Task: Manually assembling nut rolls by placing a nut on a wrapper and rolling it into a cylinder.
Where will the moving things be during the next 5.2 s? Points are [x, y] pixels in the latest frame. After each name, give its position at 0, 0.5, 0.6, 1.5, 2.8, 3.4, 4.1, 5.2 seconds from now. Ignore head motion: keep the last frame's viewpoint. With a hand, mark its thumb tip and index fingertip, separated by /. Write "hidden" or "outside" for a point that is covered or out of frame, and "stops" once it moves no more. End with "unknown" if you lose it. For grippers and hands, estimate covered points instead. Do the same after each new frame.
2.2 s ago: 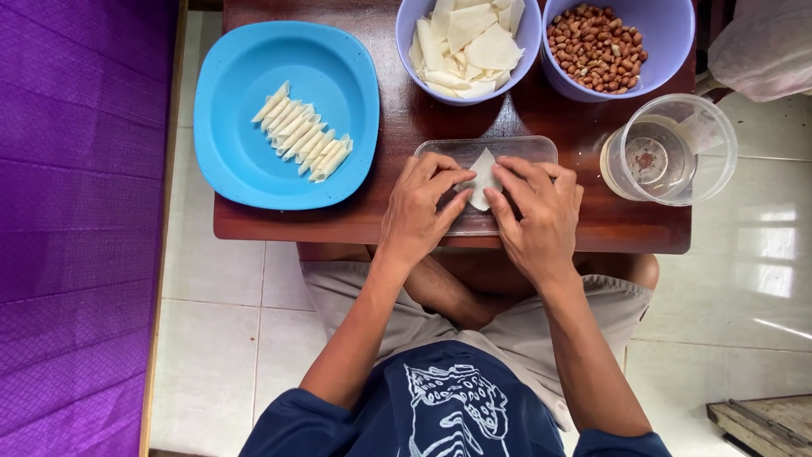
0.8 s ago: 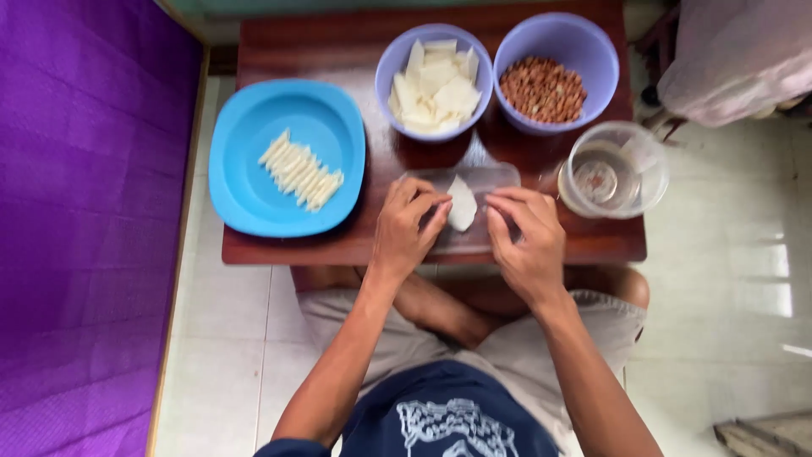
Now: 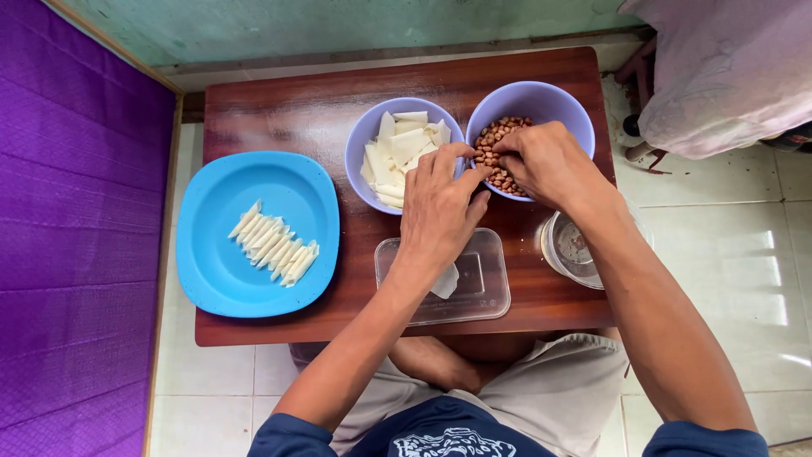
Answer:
left hand: [485, 196]/[487, 174] [486, 196]/[487, 172] [487, 195]/[492, 175] [439, 307]/[436, 299] [438, 299]/[436, 296] [437, 300]/[435, 293] [436, 296]/[433, 285] [435, 292]/[432, 289]
right hand: [509, 161]/[498, 156] [521, 156]/[512, 138] [520, 149]/[514, 135] [445, 296]/[443, 293] [443, 295]/[442, 288] [443, 295]/[442, 287] [444, 292]/[442, 289] [442, 289]/[444, 277]

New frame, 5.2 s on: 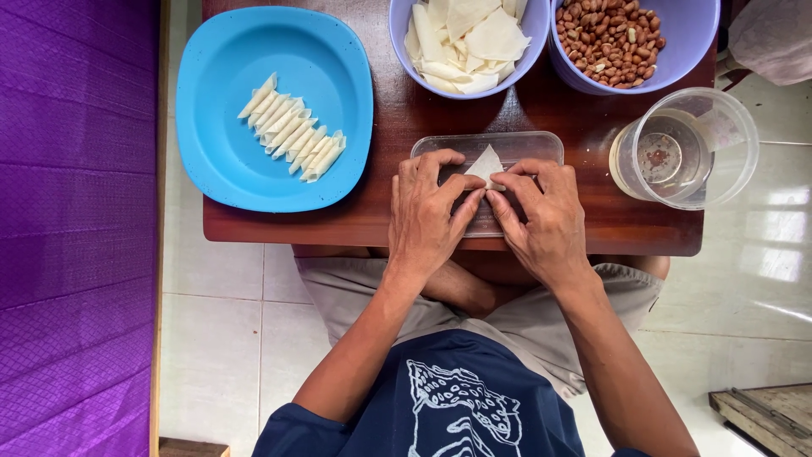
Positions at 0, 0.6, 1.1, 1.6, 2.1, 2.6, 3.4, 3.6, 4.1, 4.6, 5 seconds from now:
thin white pastry wrapper: [486, 169] [490, 174] [497, 179] [507, 187] [488, 202] [488, 203] [486, 195] [490, 195] [493, 171] stops
left hand: [481, 191]/[478, 187] [483, 197]/[481, 194] [496, 205]/[498, 174] [488, 200]/[496, 191] [481, 188]/[497, 188] [488, 204]/[495, 185] [491, 213]/[491, 157] [477, 192]/[488, 156] [474, 187]/[482, 144] [481, 199]/[478, 145] [479, 198]/[475, 144]
right hand: [490, 188]/[494, 175] [489, 198]/[483, 190] [506, 189]/[508, 170] [505, 202]/[520, 162] [500, 180]/[494, 173] [502, 177]/[503, 176] [503, 180]/[499, 174] [506, 178]/[501, 171] [500, 188]/[517, 153] [495, 192]/[515, 150] [494, 193]/[514, 153]

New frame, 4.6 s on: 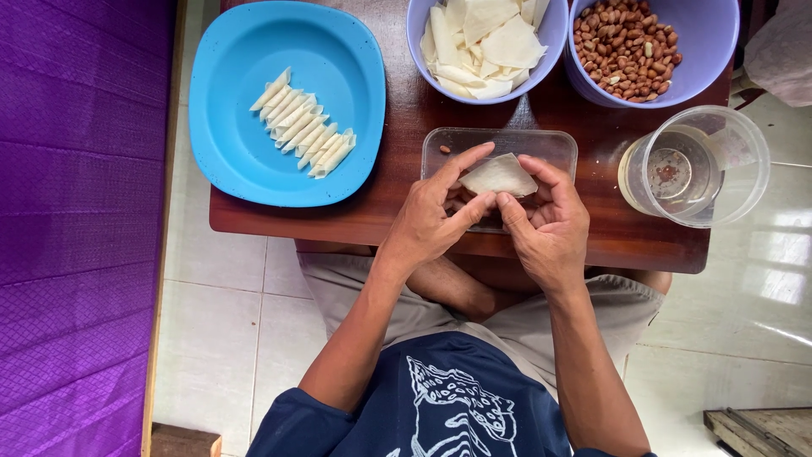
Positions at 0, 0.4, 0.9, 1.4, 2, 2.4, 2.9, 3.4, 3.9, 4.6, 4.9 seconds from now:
left hand: [488, 201]/[488, 147] [485, 199]/[485, 145] [485, 203]/[485, 142] [481, 200]/[476, 136] [478, 199]/[480, 141] [475, 200]/[470, 134] stops

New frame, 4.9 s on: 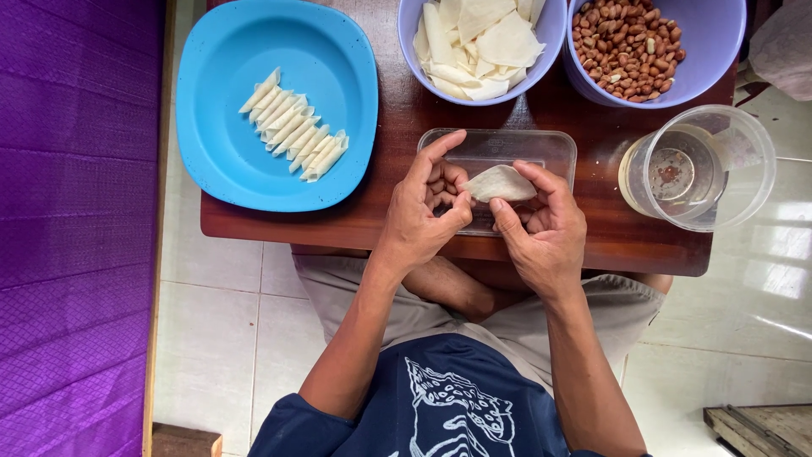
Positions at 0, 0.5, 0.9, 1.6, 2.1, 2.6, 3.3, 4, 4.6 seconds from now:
thin white pastry wrapper: [501, 184] [498, 186] [499, 184] [499, 184] [497, 188] [524, 157] [469, 191] [487, 185] [490, 182]
reddish-brown peanut: [437, 150] [437, 150] [437, 150] [437, 150] [437, 150] [437, 150] [437, 150] [448, 158] [462, 166]
left hand: [465, 201]/[459, 136] [467, 200]/[464, 136] [467, 198]/[461, 136] [466, 202]/[460, 138] [465, 206]/[466, 140] [448, 189]/[446, 142] [405, 173]/[418, 144] [442, 159]/[456, 145] [462, 168]/[465, 159]
right hand: [493, 201]/[518, 162] [491, 202]/[516, 163] [491, 202]/[515, 163] [491, 202]/[515, 163] [488, 204]/[513, 163] [523, 177]/[526, 168] [477, 194]/[479, 183] [491, 191]/[499, 176] [500, 189]/[494, 178]

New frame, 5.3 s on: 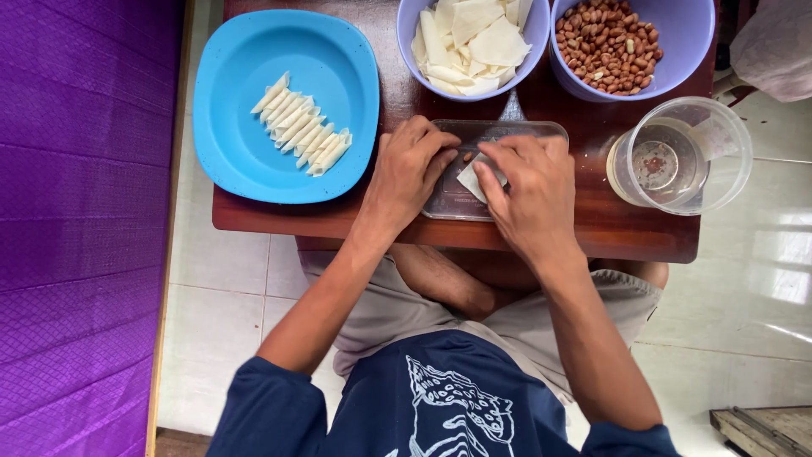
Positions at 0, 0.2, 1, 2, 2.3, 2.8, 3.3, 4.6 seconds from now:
thin white pastry wrapper: [480, 178] [463, 177] [479, 164] [492, 164] stops
left hand: [456, 150]/[458, 148] [436, 160]/[446, 154] [440, 165]/[449, 142] [487, 196]/[485, 192] [485, 195]/[481, 193] [486, 192]/[480, 191] [484, 192]/[484, 187] [484, 184]/[481, 184]
right hand: [475, 162]/[478, 149] [462, 158]/[462, 150] [477, 183]/[475, 171] [499, 185]/[492, 182] [492, 186]/[495, 183] stops

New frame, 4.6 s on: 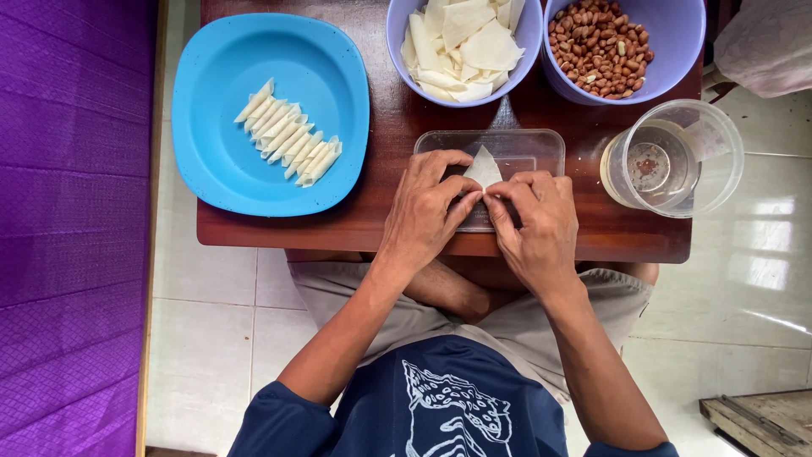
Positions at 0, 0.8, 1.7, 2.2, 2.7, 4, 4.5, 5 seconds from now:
thin white pastry wrapper: [482, 170] [482, 168] [477, 168] [472, 167] [467, 171] [463, 160] [490, 189] [471, 203]
left hand: [479, 193]/[476, 193] [477, 190]/[475, 189] [475, 190]/[471, 185] [473, 186]/[468, 177] [469, 186]/[466, 179] [440, 173]/[448, 157] [487, 201]/[474, 186] [479, 219]/[477, 198]
right hand: [488, 194]/[489, 191] [488, 189]/[489, 189] [484, 182]/[485, 184] [481, 177]/[475, 177] [477, 175]/[475, 174] [473, 161]/[475, 160] [496, 191]/[474, 200] [481, 209]/[466, 230]

